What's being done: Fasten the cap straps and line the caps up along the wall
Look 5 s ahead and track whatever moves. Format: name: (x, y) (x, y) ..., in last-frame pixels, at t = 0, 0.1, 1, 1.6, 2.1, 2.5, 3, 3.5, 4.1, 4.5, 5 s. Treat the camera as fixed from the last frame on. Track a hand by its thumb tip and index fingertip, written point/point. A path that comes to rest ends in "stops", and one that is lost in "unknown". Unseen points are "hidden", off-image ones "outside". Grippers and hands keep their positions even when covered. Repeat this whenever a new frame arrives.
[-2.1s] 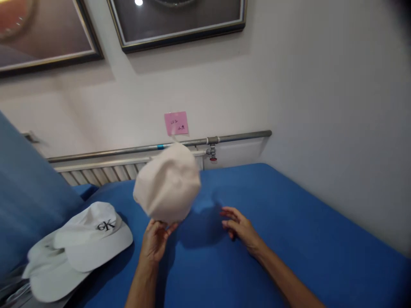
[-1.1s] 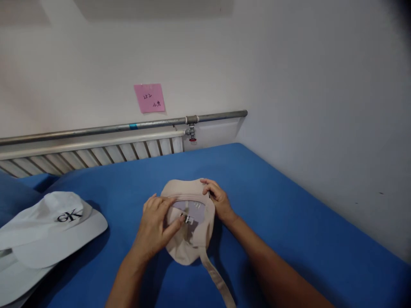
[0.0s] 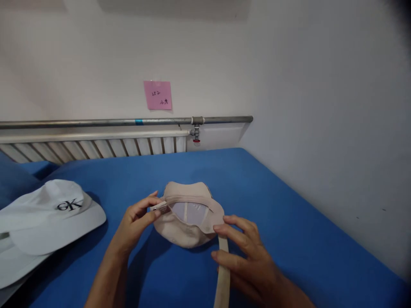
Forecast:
left hand: (160, 210)/(163, 207) (164, 209)/(167, 209) (169, 214)/(171, 218) (169, 213)/(171, 218) (169, 214)/(171, 219) (173, 214)/(171, 220) (173, 213)/(171, 219) (174, 217)/(175, 216) (180, 225)/(179, 215) (180, 221)/(179, 213) (178, 221)/(180, 211)
right hand: (227, 261)/(214, 259) (222, 260)/(207, 254) (190, 216)/(190, 218) (192, 217)/(194, 220) (192, 219)/(193, 223) (192, 218)/(193, 223) (191, 216)/(191, 221) (189, 217)/(191, 221) (191, 216)/(193, 220) stops

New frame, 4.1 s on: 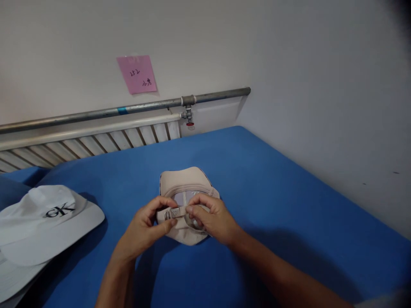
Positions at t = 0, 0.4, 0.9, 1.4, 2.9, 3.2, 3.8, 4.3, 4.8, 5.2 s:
left hand: (177, 219)/(175, 207) (176, 214)/(176, 205) (174, 214)/(176, 203) (174, 211)/(175, 203) (183, 215)/(181, 206) (185, 217)/(183, 208) (185, 217)/(182, 207) (189, 221)/(185, 211) (185, 225)/(181, 210) (177, 214)/(173, 224)
right hand: (188, 207)/(191, 211) (189, 205)/(192, 209) (189, 205)/(193, 209) (188, 209)/(191, 212) (188, 208)/(190, 205) (191, 212)/(192, 203) (192, 213)/(193, 205) (193, 213)/(194, 208) (188, 218)/(191, 206) (187, 218)/(188, 213)

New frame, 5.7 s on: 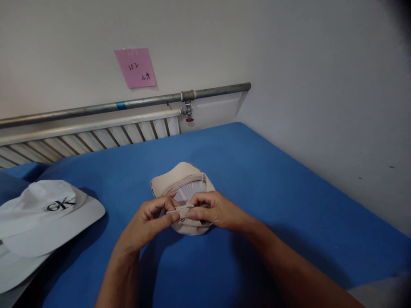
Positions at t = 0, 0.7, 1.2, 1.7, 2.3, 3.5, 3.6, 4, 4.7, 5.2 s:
beige baseball cap: (185, 197) (183, 197) (181, 196) (178, 200) (176, 199) (175, 197) (175, 197) (175, 198) (175, 198) (178, 200)
left hand: (179, 214)/(172, 221) (179, 212)/(171, 220) (179, 211)/(176, 218) (186, 225)/(188, 222) (182, 211)/(183, 198) (184, 202)/(179, 194) (184, 203)/(179, 195) (184, 202)/(178, 195) (181, 202)/(174, 201) (185, 205)/(177, 205)
right hand: (185, 214)/(194, 215) (185, 208)/(199, 213) (184, 212)/(180, 205) (190, 208)/(192, 208) (191, 201)/(193, 200) (195, 201)/(192, 206) (195, 200)/(192, 204) (191, 202)/(194, 203) (195, 201)/(188, 203) (194, 204)/(188, 201)

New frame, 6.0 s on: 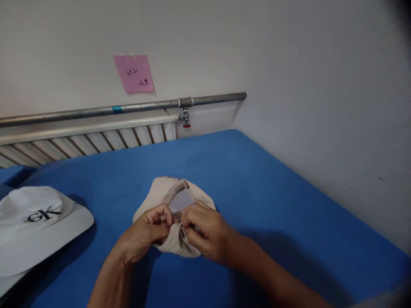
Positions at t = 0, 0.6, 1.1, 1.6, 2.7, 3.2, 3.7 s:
beige baseball cap: (176, 214) (176, 213) (177, 212) (179, 217) (175, 223) (175, 219) (172, 234)
left hand: (175, 231)/(168, 226) (179, 226)/(178, 231) (175, 219)/(171, 227) (181, 237)/(180, 245) (184, 238)/(191, 227) (180, 227)/(183, 227) (154, 258)/(161, 259)
right hand: (188, 228)/(188, 234) (189, 228)/(184, 220) (201, 221)/(190, 215) (203, 224)/(194, 218) (195, 247)/(184, 249) (196, 225)/(189, 225) (200, 242)/(197, 240)

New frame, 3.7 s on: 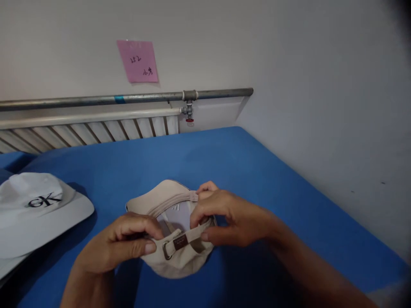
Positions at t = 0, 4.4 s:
beige baseball cap: (173, 227) (174, 215)
right hand: (202, 236)/(198, 234) (194, 192)/(191, 196)

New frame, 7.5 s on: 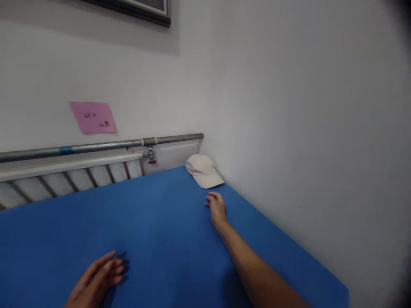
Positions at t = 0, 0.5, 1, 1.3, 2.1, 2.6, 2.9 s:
white cap with CK logo: hidden hidden hidden outside (113, 255) (130, 273) (115, 306)
left hand: (111, 259)/(113, 244) outside outside outside (76, 256)/(78, 248) (145, 272)/(157, 260) (129, 302)/(133, 304)
right hand: (209, 195)/(210, 192) (161, 235)/(160, 233) (163, 234)/(161, 234) (165, 234)/(164, 231) (172, 229)/(169, 220) (178, 223)/(176, 212) (166, 255)/(159, 237)

